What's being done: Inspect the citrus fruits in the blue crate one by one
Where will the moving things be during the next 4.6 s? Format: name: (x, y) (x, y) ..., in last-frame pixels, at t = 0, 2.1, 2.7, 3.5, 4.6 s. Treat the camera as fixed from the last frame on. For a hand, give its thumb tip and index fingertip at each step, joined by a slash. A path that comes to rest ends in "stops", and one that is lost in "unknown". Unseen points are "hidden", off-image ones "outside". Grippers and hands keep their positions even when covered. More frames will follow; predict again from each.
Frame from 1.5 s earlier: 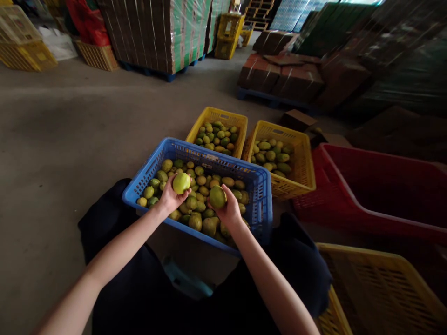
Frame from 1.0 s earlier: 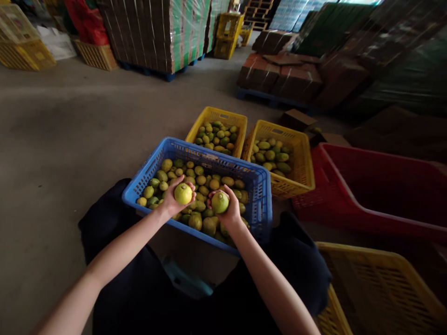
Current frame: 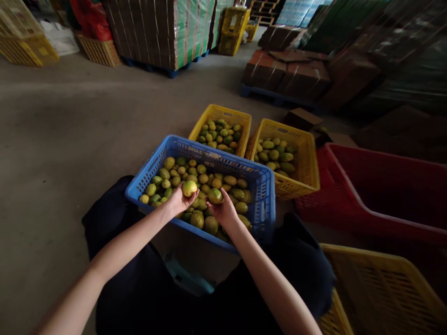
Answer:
small yellow-green citrus fruit: (189, 188) (234, 182) hidden hidden hidden
left hand: (185, 184)/(195, 184) (230, 170)/(237, 169) (176, 194)/(173, 192) (169, 208)/(165, 198) unknown
right hand: (218, 189)/(211, 191) (198, 243)/(200, 235) (201, 223)/(199, 220) (215, 227)/(213, 223) (231, 197)/(231, 191)

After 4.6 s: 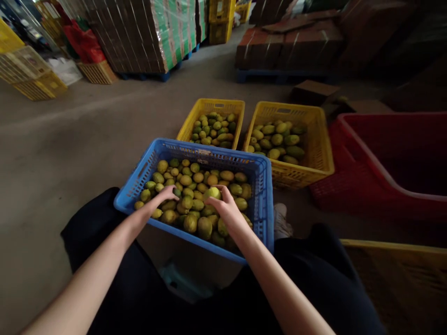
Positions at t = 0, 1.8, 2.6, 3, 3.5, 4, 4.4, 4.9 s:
pale yellow-green citrus fruit: (213, 195) (191, 196) (191, 188) (190, 191) (191, 187) (193, 181) stops
right hand: (205, 196)/(209, 189) (180, 195)/(186, 189) (190, 181)/(191, 191) (194, 177)/(182, 197) (189, 181)/(194, 187) (191, 182)/(198, 172) (193, 180)/(196, 171) (192, 183)/(195, 173)

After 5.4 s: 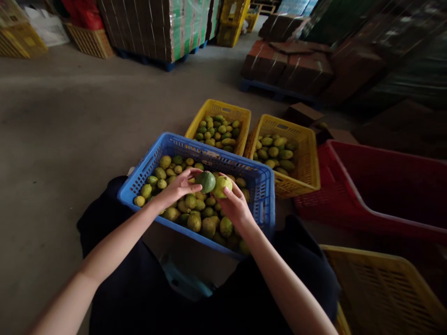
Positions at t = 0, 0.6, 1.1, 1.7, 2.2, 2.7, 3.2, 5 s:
dark green citrus fruit: (205, 181) (204, 176) (200, 174) (199, 174) (202, 188) (192, 209) (181, 206) hidden
pale yellow-green citrus fruit: (223, 186) (221, 181) (217, 182) (217, 181) (217, 199) (208, 209) (204, 211) (218, 226)
left hand: (204, 187)/(205, 175) (196, 177)/(195, 174) (195, 174)/(194, 171) (196, 175)/(195, 172) (197, 185)/(200, 183) (190, 205)/(192, 206) (177, 203)/(186, 198) unknown
right hand: (224, 186)/(221, 177) (230, 181)/(224, 180) (228, 182)/(223, 178) (225, 185)/(222, 180) (226, 199)/(221, 194) (214, 209)/(208, 207) (207, 210)/(203, 204) (223, 200)/(221, 197)

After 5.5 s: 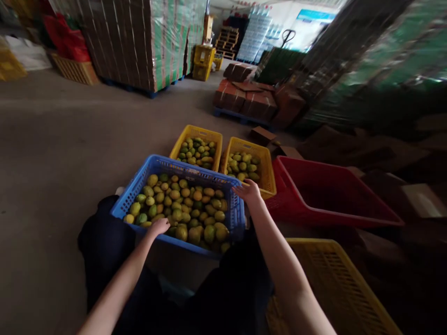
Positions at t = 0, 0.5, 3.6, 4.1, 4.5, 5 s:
large yellow citrus fruit: hidden hidden hidden (166, 205) (162, 200) (132, 200)
left hand: (168, 224)/(169, 226) (168, 217)/(170, 214) unknown

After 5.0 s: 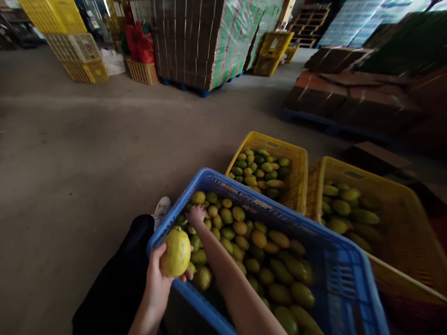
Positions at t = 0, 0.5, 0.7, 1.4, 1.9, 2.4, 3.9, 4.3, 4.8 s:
large yellow citrus fruit: (175, 253) (182, 251) (215, 276) (257, 258) (313, 323) (291, 296) (262, 272) (258, 262) (243, 262)
large bumpy green-yellow citrus fruit: hidden (222, 230) (316, 283) (293, 293) (319, 320) (316, 322) (314, 304) (314, 303) (304, 291)
left hand: (166, 240)/(179, 239) (174, 238)/(189, 241) (203, 253)/(220, 252) (251, 237)/(265, 240) (299, 282)/(319, 301) (301, 268)/(299, 278) (267, 249)/(274, 257) (257, 238)/(265, 247) (240, 243)/(254, 251)
right hand: (182, 207)/(189, 210) (246, 224)/(238, 233) (331, 265)/(310, 268) (313, 273)/(294, 273) (350, 306)/(303, 287) (333, 304)/(312, 290) (323, 283)/(312, 281) (325, 291)/(318, 279) (312, 268)/(305, 271)

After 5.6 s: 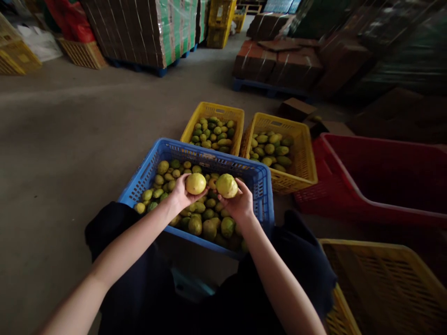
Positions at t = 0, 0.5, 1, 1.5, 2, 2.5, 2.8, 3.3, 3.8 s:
large yellow citrus fruit: (196, 183) (200, 175) (195, 180) (189, 179) (200, 179) (197, 180) (183, 182) (182, 182) (209, 190)
large bumpy green-yellow citrus fruit: (227, 186) (224, 186) (221, 186) (232, 191) (235, 191) (234, 191) (233, 191) (232, 193) (229, 195)
left hand: (190, 174)/(198, 175) (197, 164)/(201, 166) (200, 190)/(197, 168) (184, 169)/(199, 168) (194, 172)/(203, 170) (190, 173)/(202, 172) (176, 174)/(186, 172) (178, 170)/(188, 163) (203, 174)/(211, 169)
right hand: (233, 178)/(226, 179) (227, 179)/(227, 177) (212, 195)/(227, 180) (240, 178)/(230, 178) (241, 180)/(234, 180) unknown

